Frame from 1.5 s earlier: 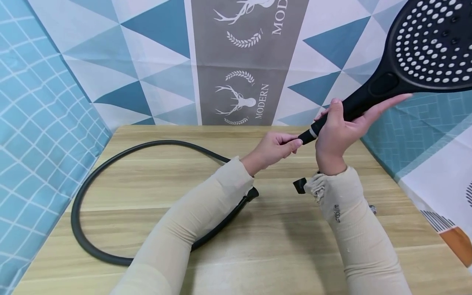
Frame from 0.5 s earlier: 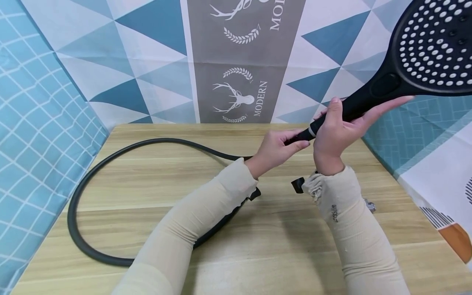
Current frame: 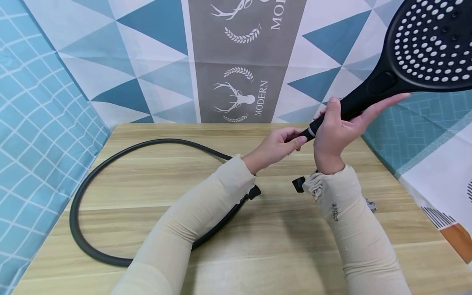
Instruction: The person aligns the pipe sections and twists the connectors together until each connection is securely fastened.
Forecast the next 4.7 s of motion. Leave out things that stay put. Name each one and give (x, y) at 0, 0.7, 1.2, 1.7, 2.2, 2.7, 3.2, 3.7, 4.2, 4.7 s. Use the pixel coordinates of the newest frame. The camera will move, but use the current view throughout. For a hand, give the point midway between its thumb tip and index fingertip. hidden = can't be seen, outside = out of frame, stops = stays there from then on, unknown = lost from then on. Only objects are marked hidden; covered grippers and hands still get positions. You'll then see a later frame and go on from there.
black handheld shower head: (406, 66) (410, 66) (404, 67) (404, 79) (403, 87) (404, 88) (404, 88) (400, 85) stops
black flexible shower hose: (84, 184) (84, 191) (85, 190) (83, 191) (84, 191) (81, 191) stops
left hand: (305, 138) (308, 139) (304, 140) (305, 147) (306, 152) (307, 152) (307, 151) (299, 154) stops
right hand: (367, 96) (374, 95) (368, 95) (368, 105) (369, 113) (368, 114) (368, 113) (365, 112) (372, 113) (368, 116)

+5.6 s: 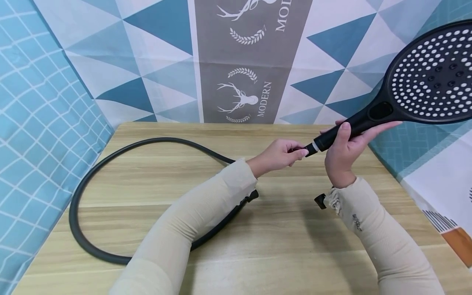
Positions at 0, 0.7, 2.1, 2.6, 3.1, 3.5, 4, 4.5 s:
black handheld shower head: (405, 97) (400, 95) (398, 84) stops
right hand: (372, 121) (369, 119) (346, 109) (358, 111) stops

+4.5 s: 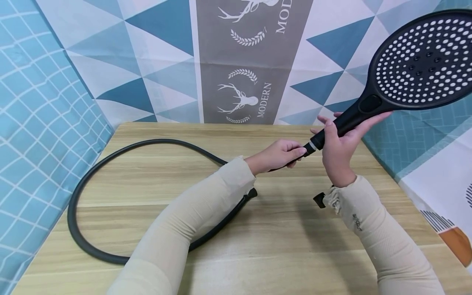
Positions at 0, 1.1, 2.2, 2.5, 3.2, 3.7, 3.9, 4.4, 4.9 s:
black handheld shower head: (395, 85) (396, 86) (390, 86) (391, 86) (389, 84) (389, 86) (390, 86) (391, 88) (386, 90)

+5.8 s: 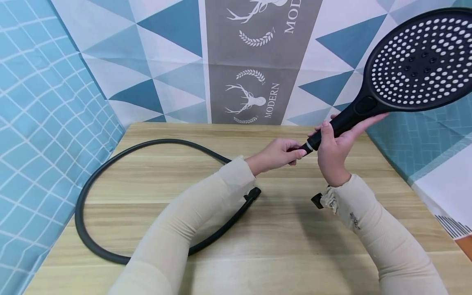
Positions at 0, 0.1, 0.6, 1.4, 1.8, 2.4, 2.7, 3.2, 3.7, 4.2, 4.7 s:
black handheld shower head: (391, 87) (391, 87) (390, 91) (389, 94) (386, 94) (381, 96) (383, 98) (383, 99) (386, 99) (387, 101) (384, 103)
black flexible shower hose: (88, 184) (89, 183) (89, 183) (85, 184) (83, 185) (80, 185) stops
left hand: (303, 153) (304, 153) (304, 154) (301, 156) (299, 154) (295, 158) (298, 156) (294, 159) (297, 160) stops
right hand: (356, 117) (356, 117) (356, 119) (355, 122) (354, 123) (349, 122) (350, 124) (350, 124) (352, 126) (353, 127) (352, 130)

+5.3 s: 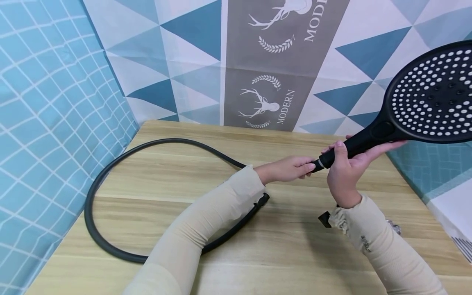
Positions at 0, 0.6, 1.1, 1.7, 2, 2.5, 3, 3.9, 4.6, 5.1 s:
black handheld shower head: (407, 116) (404, 114) (409, 115) (412, 117) (412, 117) (415, 117) (417, 118) (420, 117) (419, 116) (418, 115)
right hand: (372, 140) (369, 141) (373, 142) (374, 143) (374, 143) (375, 143) (377, 143) (382, 140) (378, 141) (378, 139)

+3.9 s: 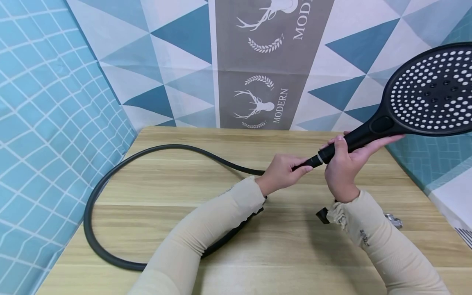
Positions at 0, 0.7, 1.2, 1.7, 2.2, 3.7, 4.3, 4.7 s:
black handheld shower head: (407, 111) (406, 109) (404, 108) (403, 110) (399, 111) (401, 119) stops
left hand: (311, 168) (306, 169) (307, 167) (307, 166) (302, 171) (304, 175) (303, 173) (304, 171)
right hand: (371, 135) (367, 136) (366, 134) (364, 135) (360, 139) (362, 143) stops

